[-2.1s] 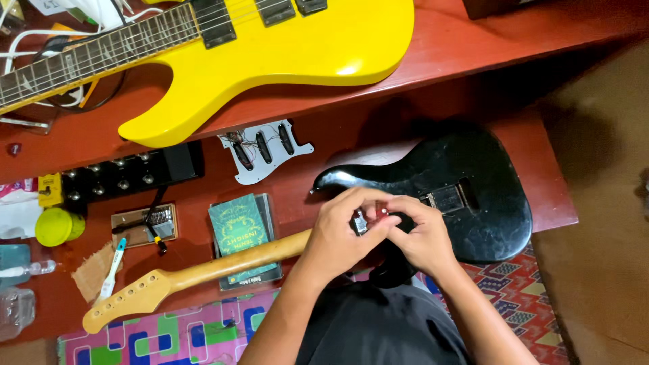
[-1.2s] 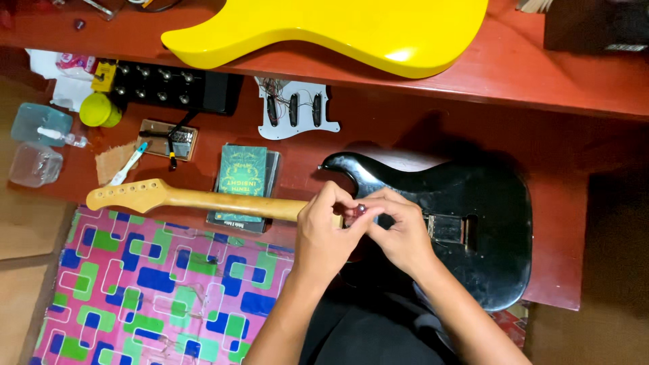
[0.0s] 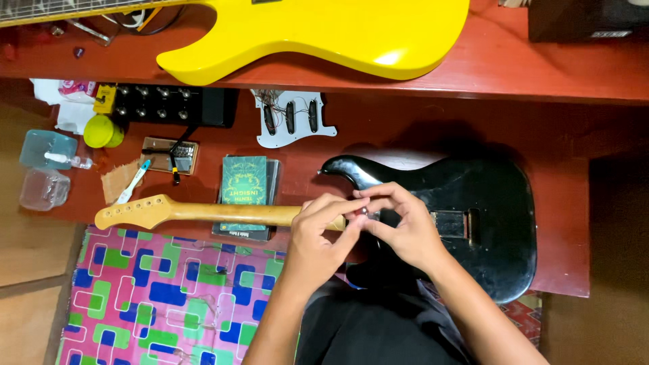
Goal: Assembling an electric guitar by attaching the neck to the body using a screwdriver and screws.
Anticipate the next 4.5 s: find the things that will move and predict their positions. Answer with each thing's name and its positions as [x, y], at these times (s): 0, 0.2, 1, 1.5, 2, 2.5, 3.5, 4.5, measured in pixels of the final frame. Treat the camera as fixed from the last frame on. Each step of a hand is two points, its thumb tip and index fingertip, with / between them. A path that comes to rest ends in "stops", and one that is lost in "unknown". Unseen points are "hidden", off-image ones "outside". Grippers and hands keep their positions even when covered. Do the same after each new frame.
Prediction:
red-handled screwdriver: [362, 212] [362, 222] [365, 207] [369, 215] [412, 217] [389, 199] [106, 231] [410, 238]
long metal screw: hidden hidden hidden hidden [364, 225] [306, 222] [63, 190] hidden
left hand: [366, 218]/[368, 205] [374, 223]/[353, 221] [369, 214]/[367, 203] [341, 216]/[349, 202] [363, 228]/[365, 226] [303, 226]/[312, 214] [56, 187]/[63, 195] [360, 220]/[365, 213]
right hand: [358, 223]/[358, 189] [350, 236]/[349, 222] [365, 223]/[365, 189] [360, 225]/[357, 208] [404, 218]/[393, 211] [390, 189]/[380, 189] [100, 232]/[102, 231] [415, 234]/[402, 237]

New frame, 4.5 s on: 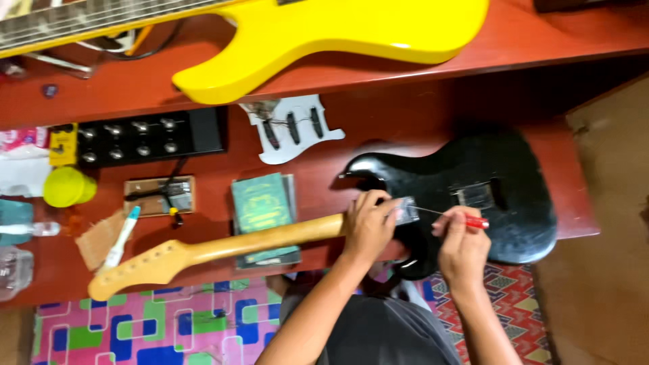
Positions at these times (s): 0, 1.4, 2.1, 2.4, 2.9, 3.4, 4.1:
red-handled screwdriver: [458, 218] [451, 189] [444, 180] [440, 178] [445, 174] [441, 179] [444, 174]
left hand: [395, 214]/[399, 205] [465, 190]/[480, 179] [459, 184]/[460, 170] [455, 180]/[456, 170] [457, 175]/[468, 160] [470, 180]/[471, 162] [455, 181]/[461, 167]
right hand: [464, 212]/[448, 219] [440, 193]/[435, 197] [441, 186]/[436, 176] [440, 188]/[438, 163] [436, 186]/[436, 156] [429, 191]/[426, 163] [435, 187]/[434, 165]

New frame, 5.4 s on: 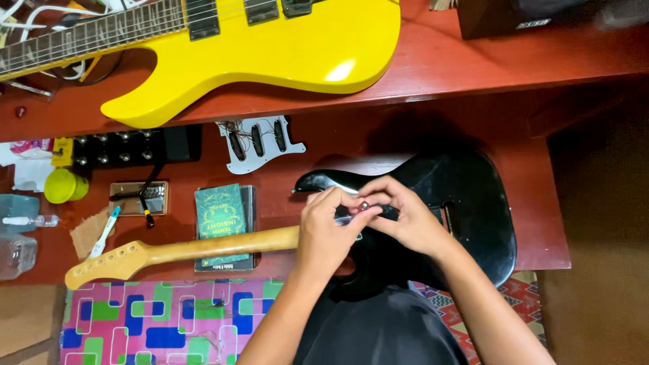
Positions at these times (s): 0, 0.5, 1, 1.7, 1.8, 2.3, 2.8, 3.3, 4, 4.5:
red-handled screwdriver: [362, 207] [362, 207] [355, 206] [356, 207] [360, 203] [340, 207] [363, 216] [354, 213] [354, 206] [360, 205]
left hand: [375, 211]/[358, 210] [371, 212]/[367, 201] [362, 214]/[366, 201] [365, 212]/[358, 201] [371, 203]/[355, 200] [354, 209]/[346, 199] [372, 215]/[374, 196] [359, 217]/[361, 205] [362, 216]/[360, 200] [361, 212]/[362, 195]
right hand: [365, 220]/[360, 190] [361, 219]/[363, 188] [358, 218]/[363, 192] [356, 216]/[357, 193] [358, 220]/[364, 202] [351, 210]/[344, 205] [366, 221]/[364, 216] [352, 223]/[350, 216] [359, 216]/[359, 192] [362, 216]/[362, 198]

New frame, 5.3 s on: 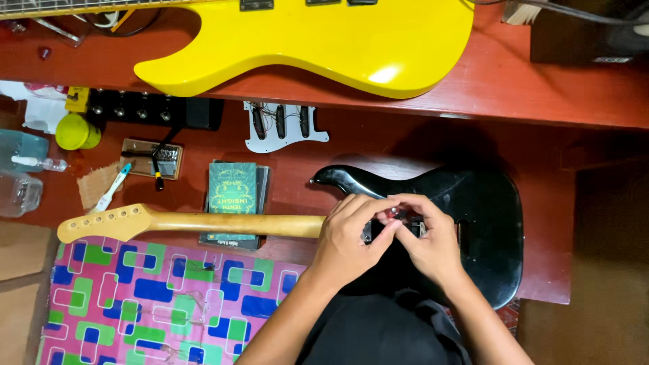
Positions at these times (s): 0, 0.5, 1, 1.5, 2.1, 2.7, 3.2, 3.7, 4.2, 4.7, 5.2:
red-handled screwdriver: [388, 214] [377, 210] [381, 215] [385, 219] [382, 213] [390, 213] [386, 225] [378, 228] [386, 225] [387, 213] [389, 208]
left hand: [397, 223]/[397, 206] [383, 216]/[378, 205] [398, 218]/[382, 211] [399, 224]/[384, 214] [397, 217]/[386, 202] [387, 221]/[396, 211] [398, 231]/[394, 221] [393, 234]/[378, 224] [404, 231]/[384, 218] [368, 224]/[371, 220] [371, 224]/[370, 220]
right hand: [389, 221]/[389, 197] [374, 218]/[374, 202] [366, 227]/[373, 209] [368, 225]/[373, 215] [375, 218]/[380, 191] [383, 221]/[385, 201] [379, 231]/[378, 217] [369, 236]/[371, 220] [375, 225]/[377, 215] [386, 223]/[376, 206] [384, 212]/[379, 199]

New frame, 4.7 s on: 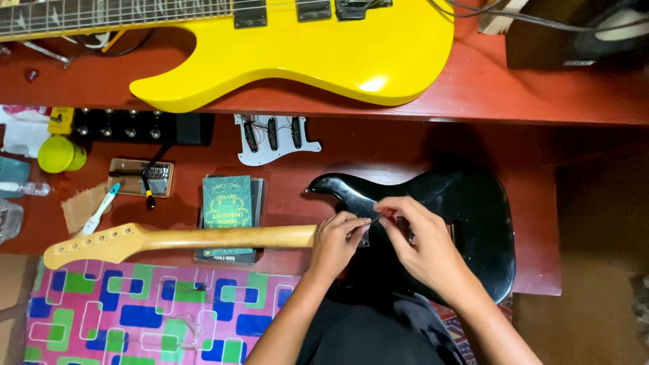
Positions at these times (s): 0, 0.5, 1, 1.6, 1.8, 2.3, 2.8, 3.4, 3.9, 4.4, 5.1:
red-handled screwdriver: [385, 215] [386, 209] [375, 217] [380, 205] [386, 208] [410, 198] [381, 242] [292, 261] [209, 212] [148, 175] [184, 187]
metal neck plate: [362, 237] [362, 237] [362, 237] [362, 237] [362, 237] [362, 237] [350, 239] [269, 249] hidden hidden [122, 182]
long metal screw: [365, 224] [364, 227] hidden hidden hidden [363, 224] [260, 249] [108, 284] hidden hidden hidden
left hand: [366, 228]/[368, 224] [368, 229]/[367, 225] [371, 225]/[370, 221] [374, 225]/[364, 227] [371, 226]/[368, 226] [367, 224]/[368, 219] [257, 254]/[269, 245] [96, 288]/[117, 280] [25, 221]/[36, 214] [97, 214]/[81, 193] [128, 191]/[120, 173]
right hand: [385, 225]/[375, 209] [382, 215]/[377, 202] [376, 214]/[371, 207] [380, 210]/[372, 191] [379, 215]/[379, 202] [414, 191]/[413, 173] [354, 245]/[368, 229] [275, 260]/[282, 259] [141, 198]/[144, 198] [122, 182]/[146, 177] [160, 192]/[175, 190]

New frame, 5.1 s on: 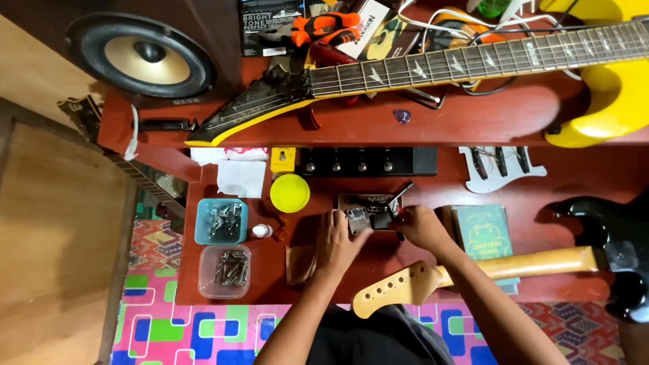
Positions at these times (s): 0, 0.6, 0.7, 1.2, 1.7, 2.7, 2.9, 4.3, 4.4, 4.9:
red-handled screwdriver: [398, 220] [394, 237] [393, 241] [389, 266] [304, 256] [302, 248] stops
black guitar body: [619, 248] [619, 248] [619, 248] [619, 248] [619, 248] [619, 248] [637, 238] outside outside outside
wooden guitar neck: [485, 269] [485, 269] [485, 269] [485, 269] [485, 269] [468, 269] [449, 267] [458, 233] [457, 232] [508, 229]
white brush with teal tip: [322, 240] [318, 239] [319, 258] stops
left hand: [370, 229]/[342, 210] [329, 242]/[333, 247] [295, 257]/[294, 260] [224, 267]/[224, 258] [262, 301]/[261, 301] [556, 305]/[560, 283] [547, 279]/[544, 253] [537, 237]/[534, 211] [537, 235]/[535, 209] [590, 240]/[592, 213]
right hand: [390, 227]/[397, 224] [401, 226]/[410, 225] [396, 226]/[408, 224] [391, 241]/[382, 222] [300, 233]/[314, 229] [594, 340]/[601, 301] [638, 325]/[623, 290] outside outside outside

